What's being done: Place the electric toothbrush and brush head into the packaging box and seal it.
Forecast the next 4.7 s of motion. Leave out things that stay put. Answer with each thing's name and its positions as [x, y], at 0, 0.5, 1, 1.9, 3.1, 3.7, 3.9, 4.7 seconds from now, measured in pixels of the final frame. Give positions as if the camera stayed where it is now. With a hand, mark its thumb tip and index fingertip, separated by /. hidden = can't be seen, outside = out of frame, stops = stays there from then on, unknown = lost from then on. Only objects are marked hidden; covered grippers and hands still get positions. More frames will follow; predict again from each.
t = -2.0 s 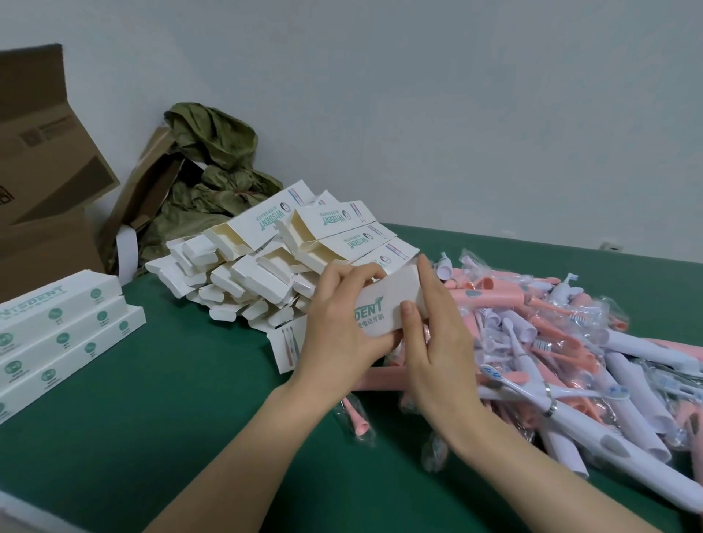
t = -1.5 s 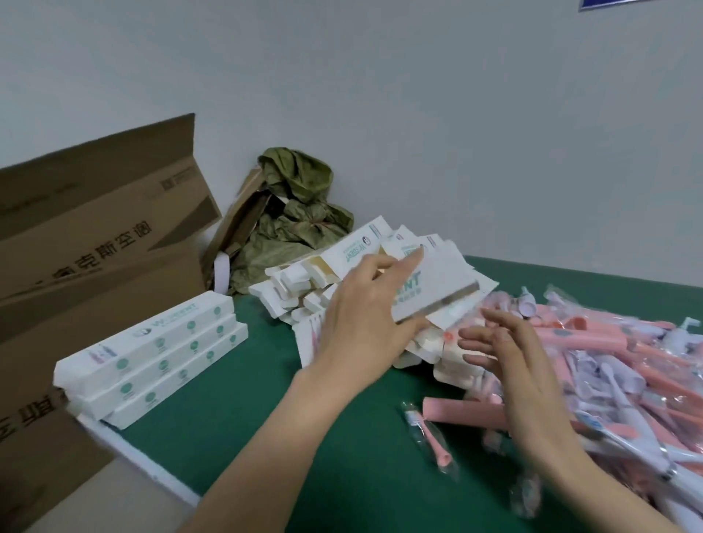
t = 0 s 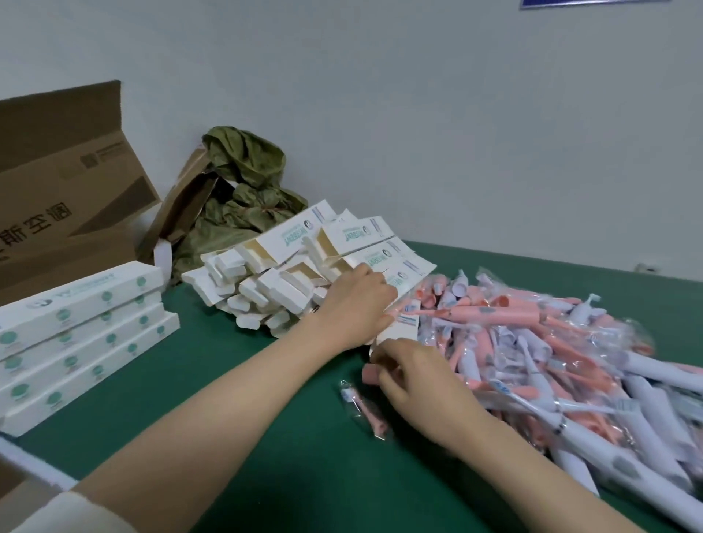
white Wisdent toothbrush box: [368, 264] [431, 273] [438, 249] [419, 292] [393, 297] [397, 248] [358, 234] [388, 281]
left hand: [397, 306]/[389, 291] [390, 299]/[396, 294] [413, 278]/[365, 226] [339, 192]/[422, 194] [476, 300]/[476, 229] [456, 249]/[414, 187] [317, 185]/[289, 181] [330, 314]/[308, 275]
right hand: [379, 363]/[368, 360] [441, 275]/[418, 303] [478, 249]/[426, 306] [408, 304]/[408, 272] [471, 246]/[440, 216] [473, 219]/[442, 206] [459, 252]/[440, 288] [483, 265]/[481, 259]

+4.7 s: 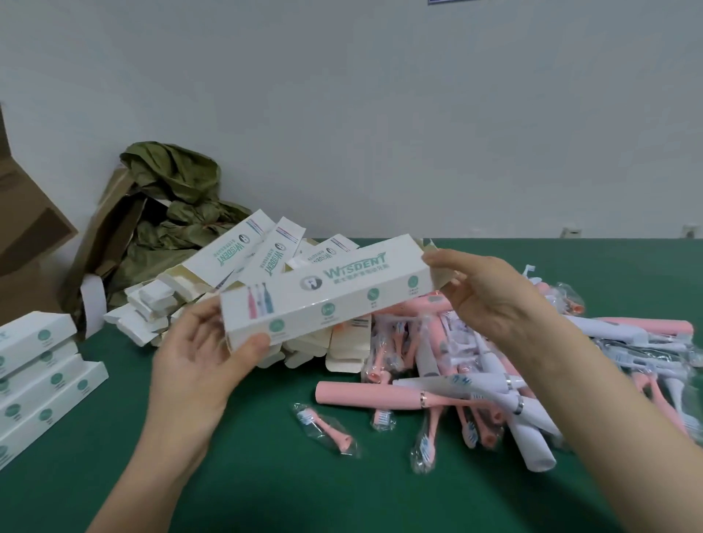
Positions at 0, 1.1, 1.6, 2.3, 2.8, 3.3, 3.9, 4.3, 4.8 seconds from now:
white Wisdent toothbrush box: [327, 290] [328, 317] [332, 326] [283, 365] [265, 370] [262, 355] [257, 360] [258, 362] [273, 343]
white electric toothbrush: [443, 386] [443, 386] [443, 386] [444, 391] [439, 268] [402, 261] [360, 289] hidden hidden
left hand: [266, 338]/[237, 298] [362, 286]/[377, 300] [388, 318]/[368, 281] [363, 328]/[342, 296] [345, 337]/[328, 300] [335, 330]/[311, 284] [335, 325]/[312, 283] [341, 338]/[320, 291] [345, 309]/[323, 269]
right hand: [419, 258]/[417, 252] [368, 282]/[354, 264] [371, 289]/[354, 268] [404, 379]/[422, 382] [422, 235]/[434, 249] [462, 206]/[476, 195] [410, 235]/[429, 224] [347, 330]/[328, 327] [481, 304]/[465, 303]

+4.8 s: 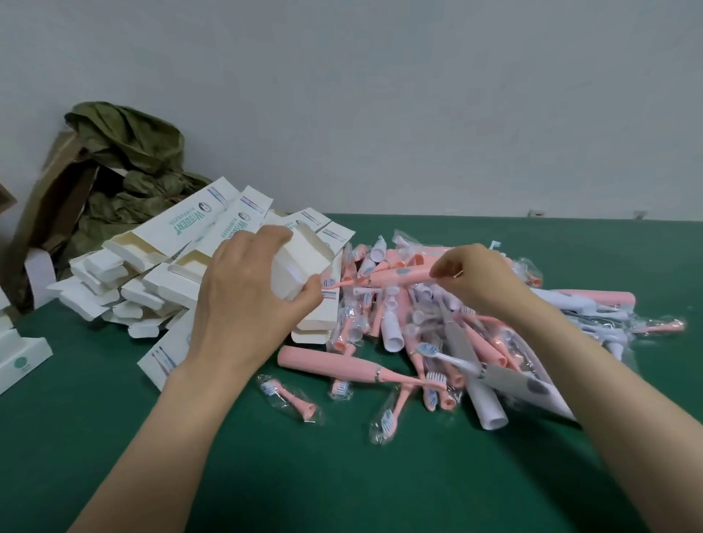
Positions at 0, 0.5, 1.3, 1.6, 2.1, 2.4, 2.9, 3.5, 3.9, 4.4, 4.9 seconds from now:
white Wisdent toothbrush box: [233, 313] [288, 309] [260, 305] [259, 299] [262, 309] [260, 307] [264, 310] [256, 310] [248, 311] [267, 306] [241, 309]
wrapped white brush head: hidden [421, 308] [345, 249] [324, 251] hidden hidden hidden hidden hidden hidden hidden
wrapped white brush head: hidden hidden hidden hidden [417, 323] [416, 297] [358, 241] [343, 240] [330, 253] hidden hidden
left hand: [309, 278]/[287, 236] [365, 291]/[349, 253] [353, 296]/[320, 239] [347, 286]/[314, 233] [350, 290]/[315, 239] [352, 295]/[315, 244] [361, 298]/[321, 245] [358, 283]/[310, 232] [361, 283]/[318, 228] [382, 323]/[341, 212] [354, 273]/[321, 238]
right hand: [447, 275]/[431, 274] [405, 305]/[407, 308] [351, 250]/[339, 207] [335, 245]/[333, 240] [415, 333]/[407, 316] [396, 277]/[402, 276] [349, 232]/[345, 230] [359, 251]/[353, 211] [334, 260]/[325, 253] [364, 243]/[356, 264] [329, 258]/[309, 226]

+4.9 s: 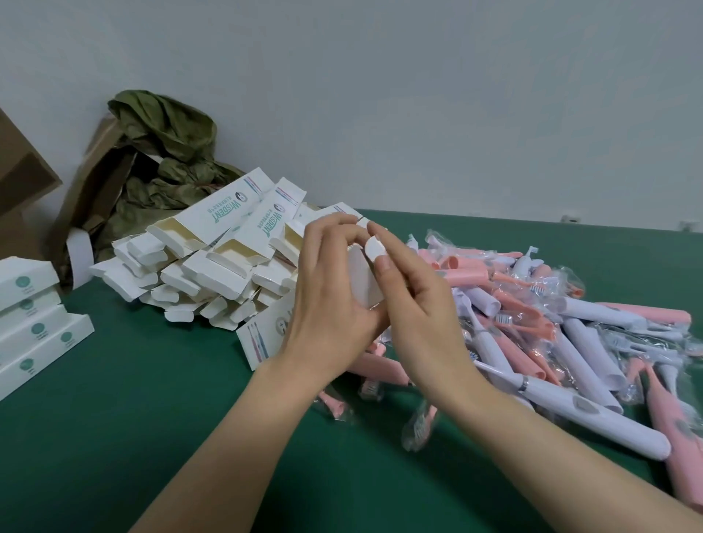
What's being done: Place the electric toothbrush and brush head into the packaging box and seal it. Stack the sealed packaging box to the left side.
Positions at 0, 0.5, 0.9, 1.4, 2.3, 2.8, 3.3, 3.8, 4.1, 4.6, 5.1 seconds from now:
white Wisdent toothbrush box: [313, 308] [330, 305] [333, 307] [77, 191] outside [19, 248] stops
white Wisdent toothbrush box: [319, 222] [319, 222] [319, 222] [319, 222] [319, 222] [319, 222] [332, 231] [395, 233] [395, 230] [374, 275] [334, 255]
left hand: [398, 273]/[364, 235] [383, 308]/[365, 255] [389, 304]/[372, 254] [202, 194]/[171, 166] [99, 231]/[63, 191] [357, 270]/[340, 254] [340, 254]/[335, 239] [385, 274]/[322, 181] [389, 301]/[385, 196] [318, 130]/[391, 156] [438, 202]/[426, 165]
right hand: [373, 255]/[354, 221] [414, 248]/[385, 240] [404, 257]/[391, 224] [370, 292]/[362, 292] [358, 331]/[347, 333] [386, 312]/[367, 311] [378, 290]/[376, 291] [402, 239]/[395, 230] [410, 231]/[392, 219] [386, 274]/[359, 272] [434, 168]/[392, 169]

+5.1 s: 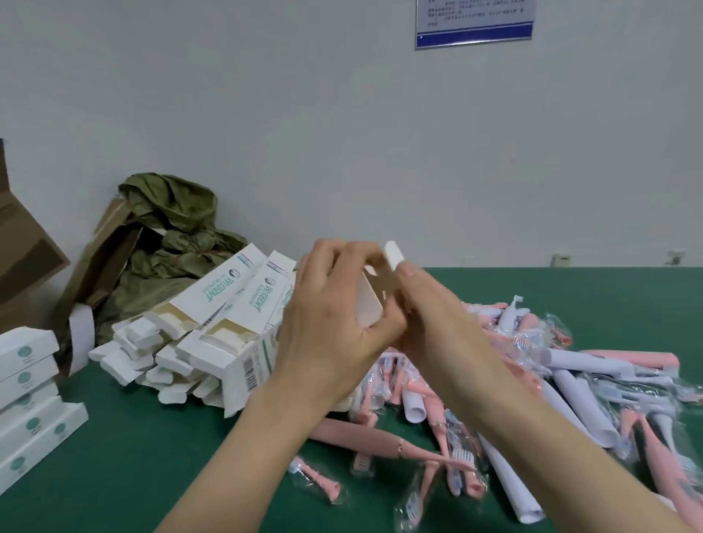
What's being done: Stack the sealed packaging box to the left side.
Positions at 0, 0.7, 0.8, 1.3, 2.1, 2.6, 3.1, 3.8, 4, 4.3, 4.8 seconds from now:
white Wisdent toothbrush box: [313, 335] [314, 357] [315, 356] [314, 297] [282, 339] [302, 369] [265, 375] [224, 428] [242, 414] [249, 403] [236, 388]
pink electric toothbrush: [381, 443] [381, 443] [381, 443] [381, 443] [381, 443] [381, 443] [381, 443] [396, 293] [380, 299] [321, 334] hidden
wrapped pink brush head: [316, 478] [316, 478] [316, 478] [316, 478] [316, 478] [316, 478] [316, 478] [316, 478] [316, 478] [316, 478] [298, 469]
left hand: [395, 289]/[385, 254] [399, 334]/[360, 289] [396, 333]/[357, 291] [367, 296]/[303, 253] [365, 326]/[364, 317] [366, 349]/[355, 334] [331, 343]/[321, 298] [309, 363]/[297, 323] [331, 356]/[312, 320] [332, 354]/[314, 311] [303, 347]/[293, 306]
right hand: [389, 259]/[354, 262] [381, 295]/[357, 258] [378, 302]/[356, 262] [378, 260]/[355, 248] [372, 306]/[361, 318] [375, 314]/[356, 336] [360, 323]/[348, 347] [408, 276]/[406, 271] [397, 282]/[415, 268] [341, 307]/[364, 280] [287, 482]/[295, 444]

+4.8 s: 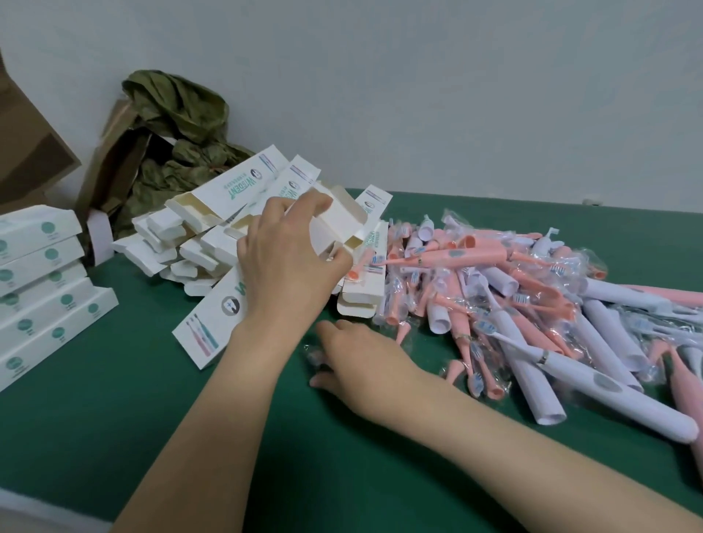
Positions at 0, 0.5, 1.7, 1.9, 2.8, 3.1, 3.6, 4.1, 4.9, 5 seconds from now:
white Wisdent toothbrush box: [261, 286] [273, 287] [294, 280] [292, 278] [331, 264] [333, 264] [341, 260] [340, 259] [339, 254] [338, 253]
pink electric toothbrush: hidden hidden hidden hidden [379, 221] [382, 226] [390, 234] [377, 233] hidden hidden
wrapped pink brush head: [324, 360] [390, 215] [369, 246] hidden hidden hidden hidden hidden hidden hidden
wrapped pink brush head: [400, 336] [400, 336] [400, 336] [397, 351] [406, 207] [396, 210] hidden hidden hidden hidden
left hand: [335, 246]/[326, 202] [358, 258]/[343, 205] [376, 257]/[348, 194] [374, 255]/[342, 193] [405, 255]/[369, 183] [405, 252]/[368, 177] [420, 249]/[360, 162] [391, 233]/[374, 206] [383, 267]/[357, 224] [384, 266]/[359, 225]
right hand: [314, 371]/[321, 340] [388, 203]/[397, 189] [395, 234]/[371, 235] [403, 350]/[373, 355] [409, 198]/[421, 199] [388, 216]/[401, 183] [411, 195]/[413, 162] [409, 185]/[388, 184] [410, 214]/[387, 187] [407, 212]/[386, 189]

